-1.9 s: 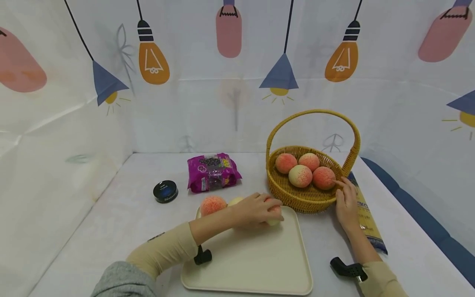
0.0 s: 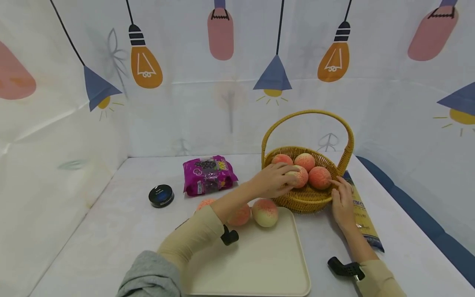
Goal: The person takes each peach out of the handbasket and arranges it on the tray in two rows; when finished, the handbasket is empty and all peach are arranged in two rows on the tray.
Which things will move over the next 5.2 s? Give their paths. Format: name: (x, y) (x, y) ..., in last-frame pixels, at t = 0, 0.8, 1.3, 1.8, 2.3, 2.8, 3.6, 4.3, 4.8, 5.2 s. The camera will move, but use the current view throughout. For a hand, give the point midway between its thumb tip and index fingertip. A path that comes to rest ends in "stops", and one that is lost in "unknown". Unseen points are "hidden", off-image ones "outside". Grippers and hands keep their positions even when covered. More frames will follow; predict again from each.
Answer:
pink and cream peach: (297, 177) (298, 177) (298, 177) (299, 177) (299, 178) (300, 177) (304, 173) (299, 181) (282, 191) (264, 202)
left hand: (297, 187) (303, 180) (306, 184) (307, 185) (306, 184) (308, 183) (315, 179) (308, 186) (291, 202) (272, 214)

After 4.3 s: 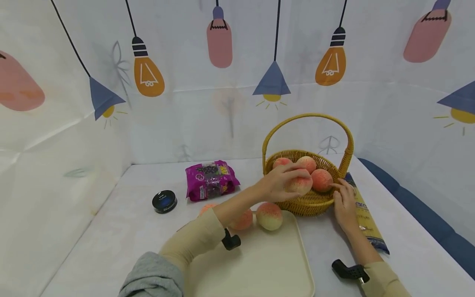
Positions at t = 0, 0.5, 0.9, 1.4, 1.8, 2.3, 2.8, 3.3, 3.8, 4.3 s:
pink and cream peach: (299, 183) (282, 193) (264, 205) (237, 211) (218, 215) (207, 234) (210, 246) (209, 247) (207, 244) (209, 243)
left hand: (309, 188) (291, 203) (273, 216) (246, 220) (226, 223) (214, 245) (214, 257) (214, 262) (211, 258) (215, 251)

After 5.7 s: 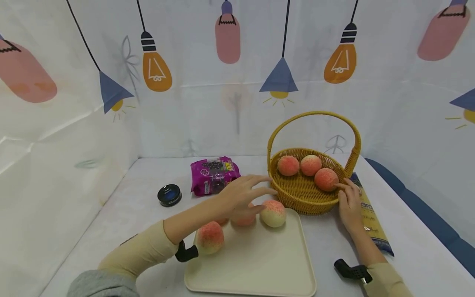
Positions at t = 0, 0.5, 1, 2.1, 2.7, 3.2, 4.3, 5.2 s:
left hand: (272, 203) (279, 190) (283, 187) (297, 166) (300, 169) (295, 172) (299, 167) (307, 171)

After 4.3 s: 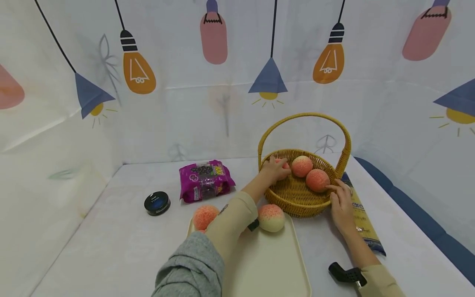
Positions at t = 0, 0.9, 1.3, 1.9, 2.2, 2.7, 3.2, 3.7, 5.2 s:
pink and cream peach: (281, 167) (289, 168) (294, 170) (289, 181) (278, 187) (260, 205) (236, 236) (228, 253) (220, 255)
left hand: (290, 169) (298, 172) (303, 175) (299, 186) (288, 193) (269, 212) (246, 246) (237, 263) (235, 248)

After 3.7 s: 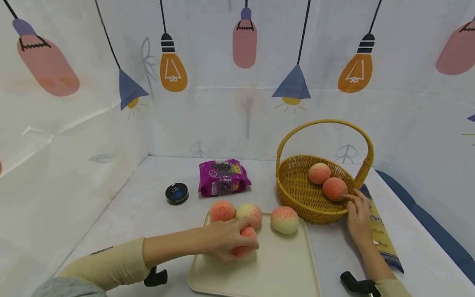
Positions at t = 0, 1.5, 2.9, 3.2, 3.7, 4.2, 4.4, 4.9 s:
pink and cream peach: (243, 242) (237, 240) (240, 229) stops
left hand: (248, 258) (248, 243) (316, 182) (330, 184) (333, 184) (339, 188) (341, 191) (346, 196)

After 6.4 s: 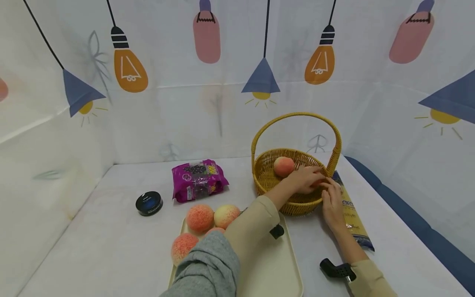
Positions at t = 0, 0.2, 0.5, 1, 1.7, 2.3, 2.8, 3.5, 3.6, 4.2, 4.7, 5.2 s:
pink and cream peach: (314, 179) (313, 177) (313, 172) (306, 169) (311, 180) (295, 198) (270, 217) (249, 238) (248, 239) (247, 242) stops
left hand: (324, 184) (323, 181) (323, 177) (318, 172) (322, 188) (304, 209) (280, 229) (257, 252) (256, 253) (255, 257) (255, 256) (260, 247)

